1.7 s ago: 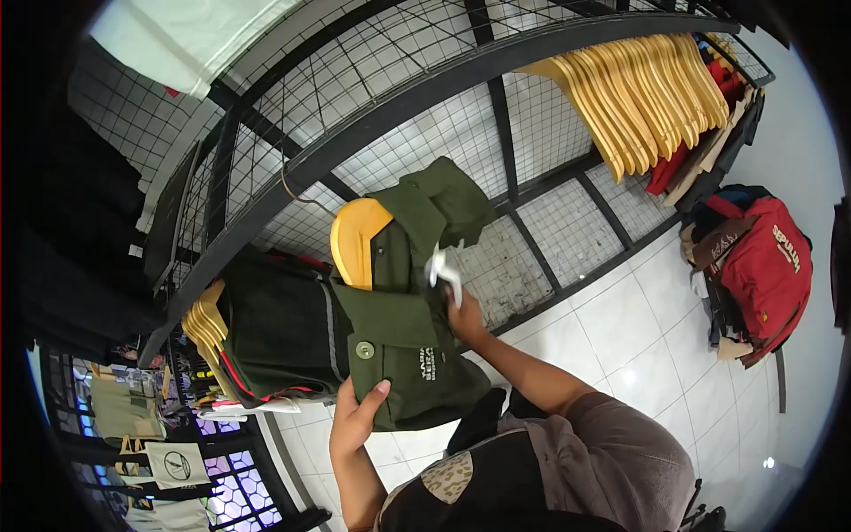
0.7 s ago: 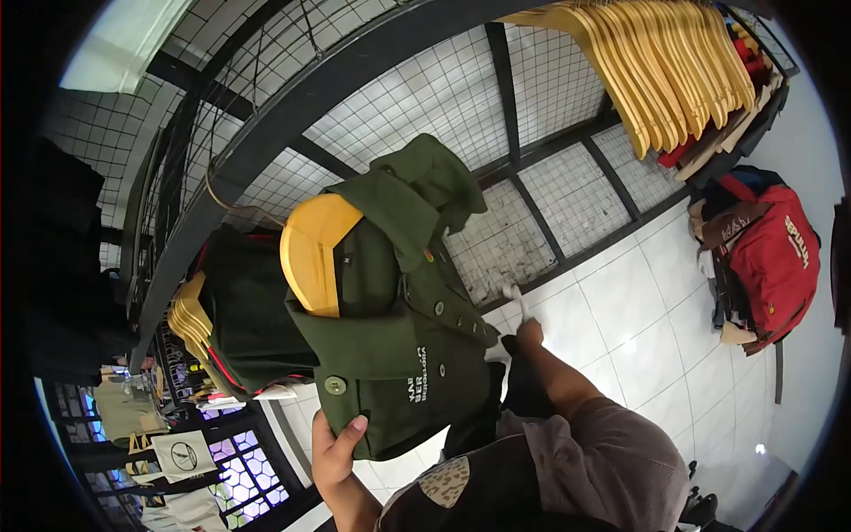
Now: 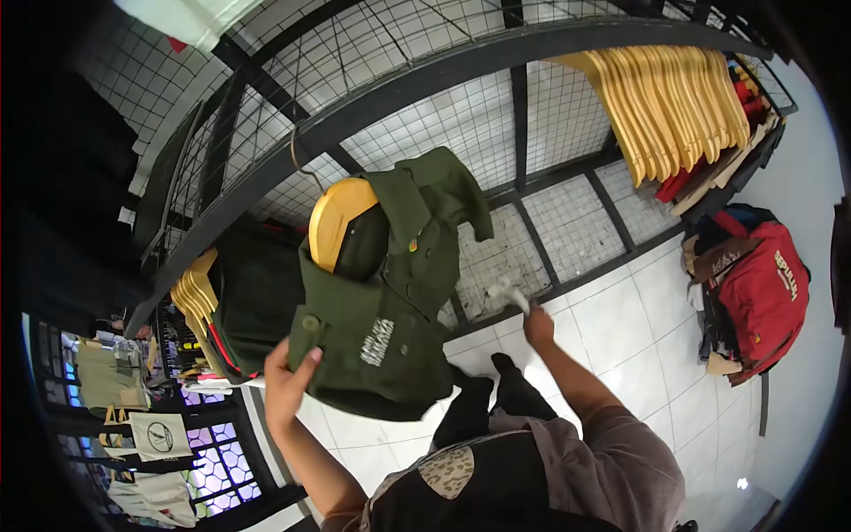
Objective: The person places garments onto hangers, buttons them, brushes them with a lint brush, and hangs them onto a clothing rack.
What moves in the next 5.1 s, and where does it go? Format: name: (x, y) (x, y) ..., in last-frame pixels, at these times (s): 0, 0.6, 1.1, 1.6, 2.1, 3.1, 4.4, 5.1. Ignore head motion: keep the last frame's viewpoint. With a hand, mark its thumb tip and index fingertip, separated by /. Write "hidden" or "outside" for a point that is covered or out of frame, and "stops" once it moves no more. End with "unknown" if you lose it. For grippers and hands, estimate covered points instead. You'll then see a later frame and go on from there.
olive green shirt on wooden hanger: (392, 286) (409, 226) (428, 244) (440, 310) (451, 386) (431, 349) (388, 406) (416, 350)
white lint brush: (513, 295) (502, 188) (471, 383) (418, 443) (389, 451) (420, 480) (417, 511) (419, 523)
left hand: (318, 352)/(316, 343) (302, 237)/(283, 230) (473, 387)/(462, 362) (433, 472)/(441, 463) (436, 503)/(447, 496) (435, 498)/(450, 501) outside (398, 504)/(404, 508)
right hand: (526, 316)/(531, 308) (539, 197)/(531, 188) (502, 390)/(495, 387) (437, 459)/(444, 451) (411, 469)/(418, 460) (437, 503)/(446, 494) (440, 524)/(440, 517) (445, 522)/(433, 517)

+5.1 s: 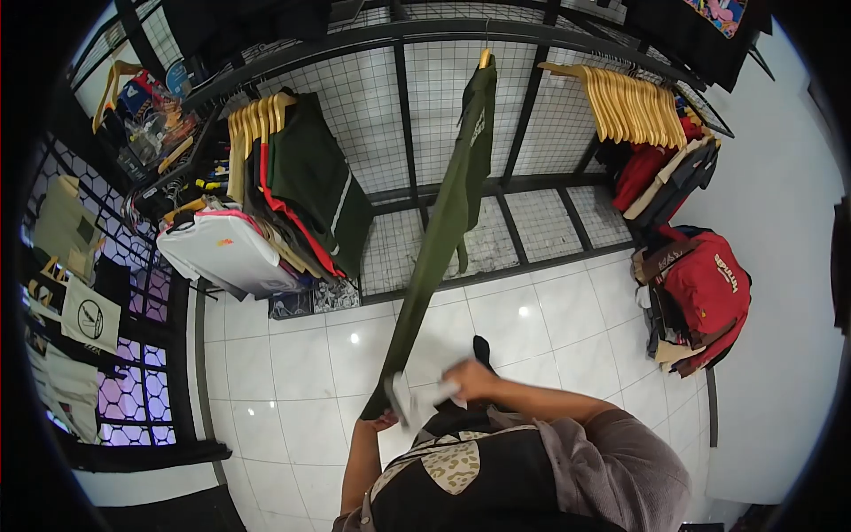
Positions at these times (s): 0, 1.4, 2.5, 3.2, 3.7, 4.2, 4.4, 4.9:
olive green shirt on wooden hanger: (460, 186) (494, 106) stops
white lint brush: (419, 396) (467, 207) (480, 140) (542, 114) (494, 232) (482, 116) (471, 235) (490, 128)
left hand: (385, 389)/(391, 396) (481, 131)/(465, 121) (493, 137)/(482, 136) (493, 135)/(483, 135) (488, 133)/(477, 130) (493, 133)/(479, 133) (488, 132)/(476, 132) (495, 131)/(484, 132)
right hand: (451, 393)/(440, 381) (483, 223)/(485, 221) (479, 148)/(477, 148) (526, 123)/(523, 132) (498, 247)/(504, 254) (492, 129)/(485, 141) (481, 241)/(488, 253) (500, 143)/(497, 146)

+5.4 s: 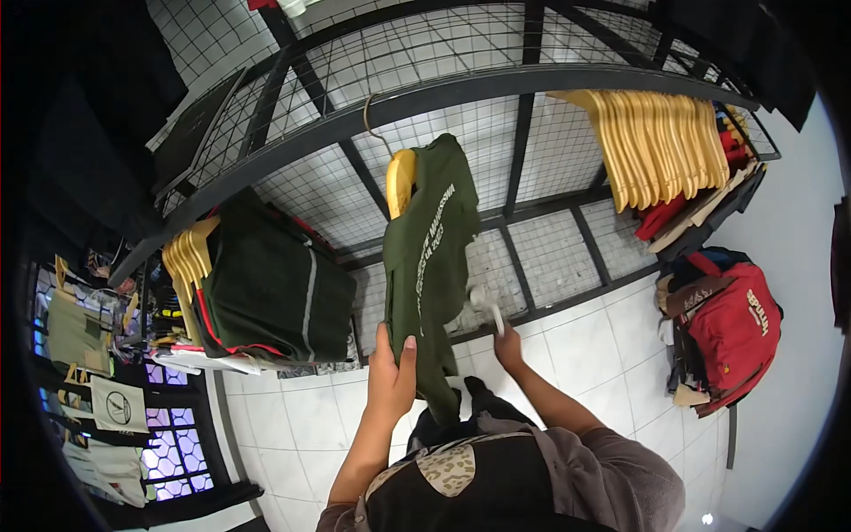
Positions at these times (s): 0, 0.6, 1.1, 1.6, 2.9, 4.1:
olive green shirt on wooden hanger: (428, 259) (408, 291) (406, 292) (414, 278) (243, 310) (223, 288)
white lint brush: (488, 307) (518, 313) (415, 17) (426, 44) stops
left hand: (414, 337)/(405, 319) (373, 351)/(367, 332) (384, 345)/(373, 328) (394, 317)/(380, 289) (230, 310)/(231, 313) (263, 283)/(238, 264)
right hand: (493, 329)/(496, 324) (528, 326)/(535, 326) (457, 41)/(490, 49) (393, 101)/(424, 87) (208, 274)/(234, 279) (332, 296)/(346, 264)

